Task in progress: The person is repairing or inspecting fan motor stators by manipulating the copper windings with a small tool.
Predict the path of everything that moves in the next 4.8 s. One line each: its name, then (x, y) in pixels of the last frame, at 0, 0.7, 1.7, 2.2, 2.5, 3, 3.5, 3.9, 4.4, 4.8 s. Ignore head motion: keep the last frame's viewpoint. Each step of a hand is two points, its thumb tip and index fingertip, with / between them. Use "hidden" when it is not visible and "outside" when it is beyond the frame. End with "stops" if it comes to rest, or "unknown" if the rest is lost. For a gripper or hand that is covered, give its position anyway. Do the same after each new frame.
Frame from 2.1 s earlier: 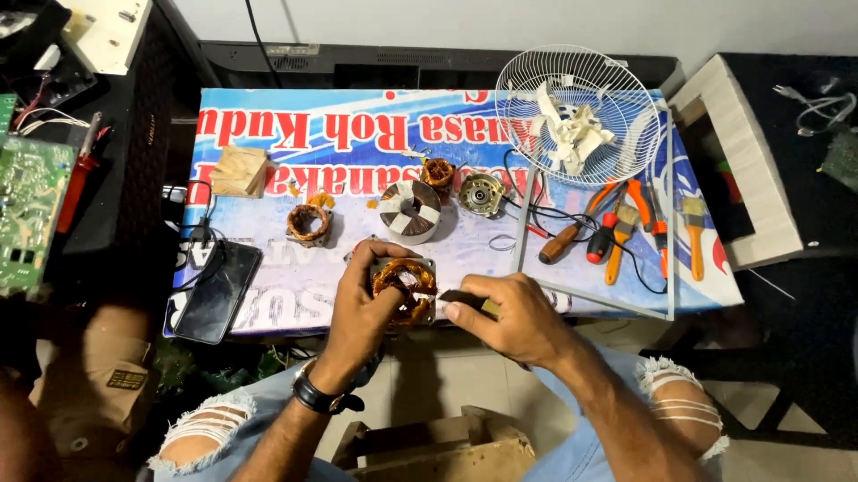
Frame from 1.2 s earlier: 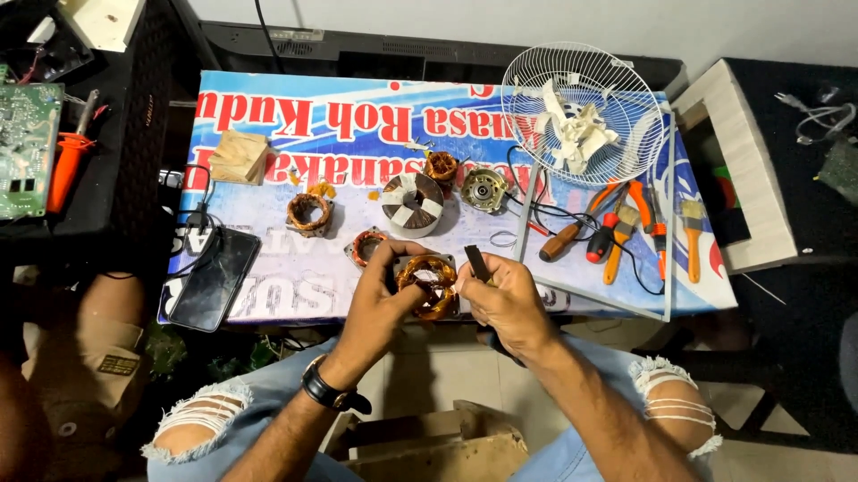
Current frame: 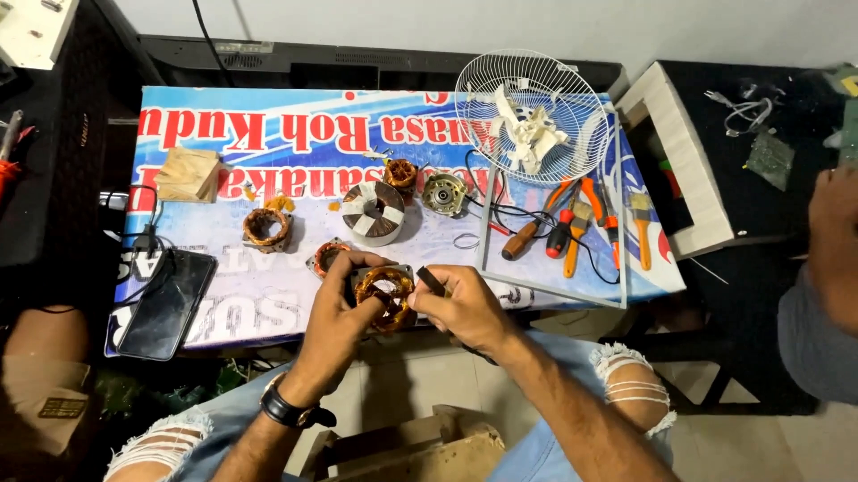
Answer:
large copper-wound stator: (383, 296) (387, 301) (313, 261) (328, 264) (331, 266) (328, 260) (310, 251) (339, 237) (365, 191) (361, 199)
flat blade with yellow tape: (432, 281) (460, 268) (515, 166) (522, 208) (602, 147) (609, 182) (581, 187) (537, 199) (543, 205) (573, 213)
left hand: (376, 312)/(382, 262) (380, 320)/(393, 267) (301, 251)/(310, 246) (316, 261)/(315, 255) (317, 264)/(312, 257) (313, 248)/(315, 242) (282, 236)/(297, 243) (335, 227)/(316, 228) (368, 194)/(341, 175) (317, 203)/(300, 181)
right hand: (412, 302)/(414, 310) (427, 296)/(435, 306) (489, 176)/(479, 166) (513, 228)/(520, 228) (581, 150)/(591, 139) (586, 192)/(586, 190) (562, 199)/(561, 198) (518, 217)/(519, 226) (530, 222)/(527, 230) (559, 227)/(551, 226)

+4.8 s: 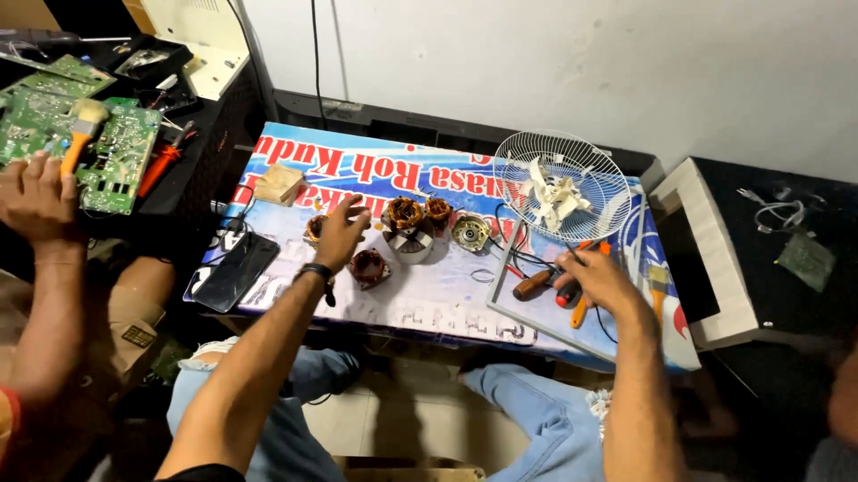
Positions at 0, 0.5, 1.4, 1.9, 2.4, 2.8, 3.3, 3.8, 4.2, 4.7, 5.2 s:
flat blade with yellow tape: (575, 254) (606, 343) (620, 358) (627, 361) (658, 377) (660, 388) (665, 383) hidden hidden hidden hidden
left hand: (368, 213)/(360, 197) (268, 243)/(271, 243) (332, 288)/(322, 293) (332, 280)/(320, 293) (334, 267)/(329, 264) (356, 268)/(355, 273) (341, 297)/(339, 299) (333, 304)/(341, 299) (346, 299)/(362, 296) (357, 292)/(365, 294) (345, 288)/(359, 281)
right hand: (560, 263)/(556, 265) (593, 350)/(593, 360) (613, 355)/(602, 366) (618, 359)/(605, 363) (651, 377)/(631, 374) (651, 381)/(630, 387) (651, 376)/(627, 385) (657, 377)/(634, 385) (666, 382)/(647, 390) (666, 384)/(646, 400) (662, 378)/(639, 398)

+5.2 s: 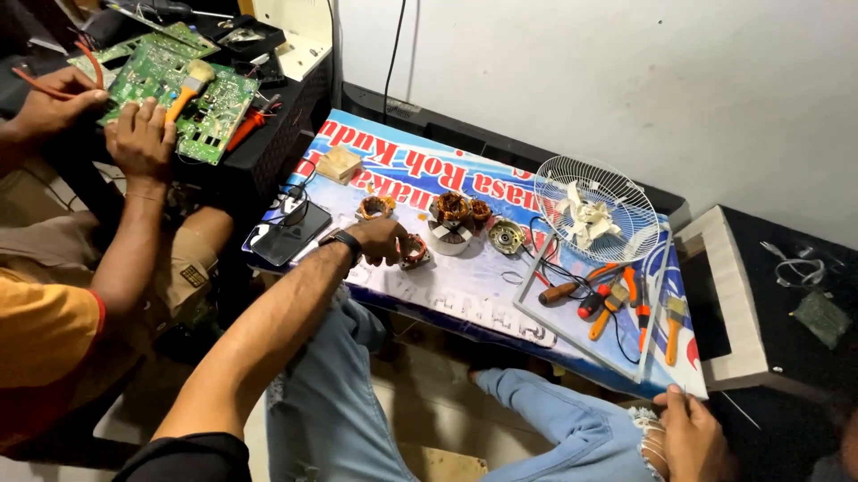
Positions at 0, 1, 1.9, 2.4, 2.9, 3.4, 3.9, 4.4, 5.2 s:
small copper-wound stator: (479, 213) (479, 213) (479, 213) (479, 213) (479, 213) (479, 213) (484, 210) (489, 206) (515, 126)
flat blade with yellow tape: hidden hidden hidden hidden hidden (514, 336) (504, 354) (494, 360) (481, 331)
left hand: (393, 261)/(405, 258) (391, 261)/(381, 266) (391, 265)/(381, 271) (388, 268)/(387, 267) (386, 261)/(395, 255) (408, 293)/(417, 295) (529, 192)/(524, 180) (486, 221)/(468, 208) (478, 133)/(506, 147)
right hand: (677, 387)/(652, 405) (680, 388)/(654, 403) (586, 389)/(573, 392) unknown

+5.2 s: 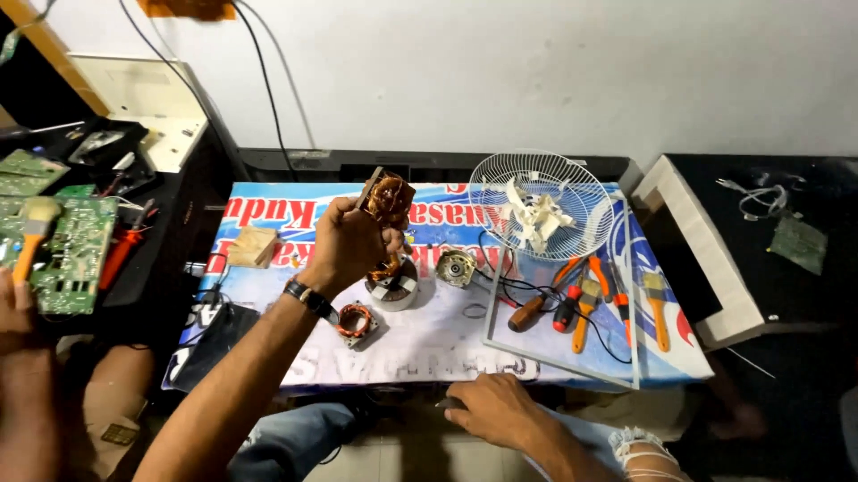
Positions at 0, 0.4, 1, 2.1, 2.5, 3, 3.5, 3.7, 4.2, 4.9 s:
small copper-wound stator: (386, 201) (373, 292) (378, 314) (368, 320) (370, 323) (382, 330) (383, 333) (381, 328) (373, 325) (368, 325)
flat blade with yellow tape: (449, 403) (456, 360) (455, 307) (426, 300) stops
left hand: (361, 205)/(403, 203) (339, 296)/(378, 296) (359, 318)/(378, 309) (353, 307)/(380, 316) (355, 311)/(383, 320) (405, 352)/(377, 299) (398, 359)/(376, 303) (402, 352)/(373, 302) (359, 315)/(380, 316) (350, 310)/(383, 321)
right hand: (449, 414)/(454, 405) (444, 371)/(443, 363) (455, 319)/(455, 299) (415, 342)/(423, 357) (406, 337)/(402, 332) (413, 346)/(406, 348) (409, 341)/(400, 337) (405, 353)/(397, 342) (410, 343)/(401, 347) (393, 363)/(405, 380)

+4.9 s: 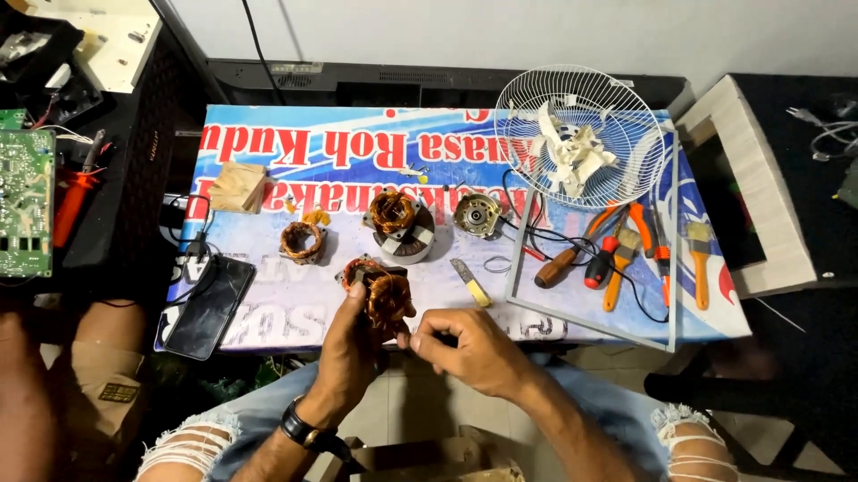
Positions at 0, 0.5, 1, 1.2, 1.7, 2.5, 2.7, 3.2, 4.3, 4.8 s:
small copper-wound stator: (385, 300) (400, 307) (406, 305) (422, 310) (456, 318) (453, 314) (467, 303) (476, 303) (444, 314) (473, 294)
left hand: (362, 282)/(401, 290) (374, 284)/(417, 305) (389, 286)/(422, 301) (404, 296)/(439, 311) (426, 316)/(440, 306) (440, 335)/(438, 280) (439, 339)/(443, 293) (424, 319)/(425, 283) (445, 346)/(434, 282) (474, 413)/(485, 342)
right hand: (416, 342)/(431, 362) (440, 313)/(449, 334) (451, 301)/(454, 326) (460, 298)/(462, 323) (474, 285)/(476, 310) (475, 287)/(477, 311) (488, 270)/(485, 292) (496, 270)/(495, 292) (459, 288)/(462, 310) (480, 273)/(479, 290)

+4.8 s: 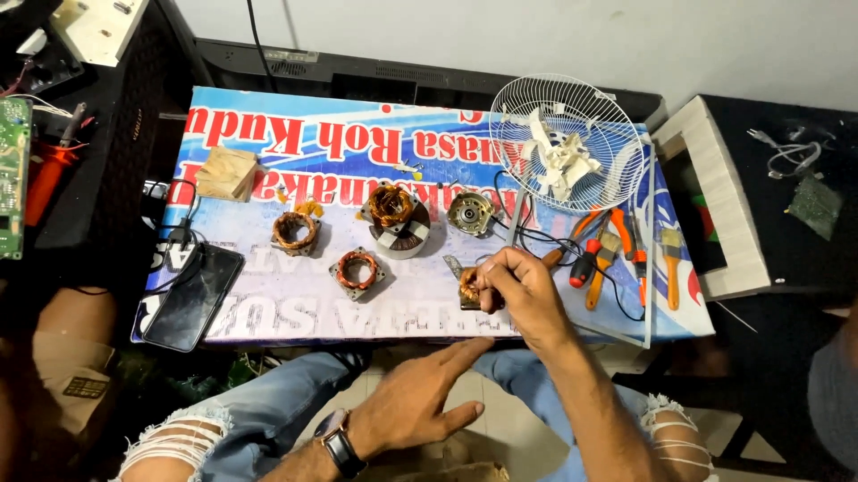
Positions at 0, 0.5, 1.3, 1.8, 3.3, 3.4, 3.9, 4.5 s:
small copper-wound stator: (476, 288) (460, 309) (476, 280) (458, 302) (446, 302) (440, 315) (465, 294) (445, 301)
left hand: (476, 402)/(487, 334) (450, 336)/(443, 284) (487, 411)/(485, 322) (440, 328)/(427, 272) (430, 321)/(409, 269) (430, 320)/(410, 268) (467, 367)/(466, 322) (440, 330)/(427, 281)
right hand: (483, 267)/(482, 284) (459, 285)/(465, 304) (484, 265)/(483, 280) (469, 281)/(473, 298) (455, 289)/(461, 306) (448, 296)/(455, 314) (466, 279)/(469, 293) (455, 284)/(460, 301)

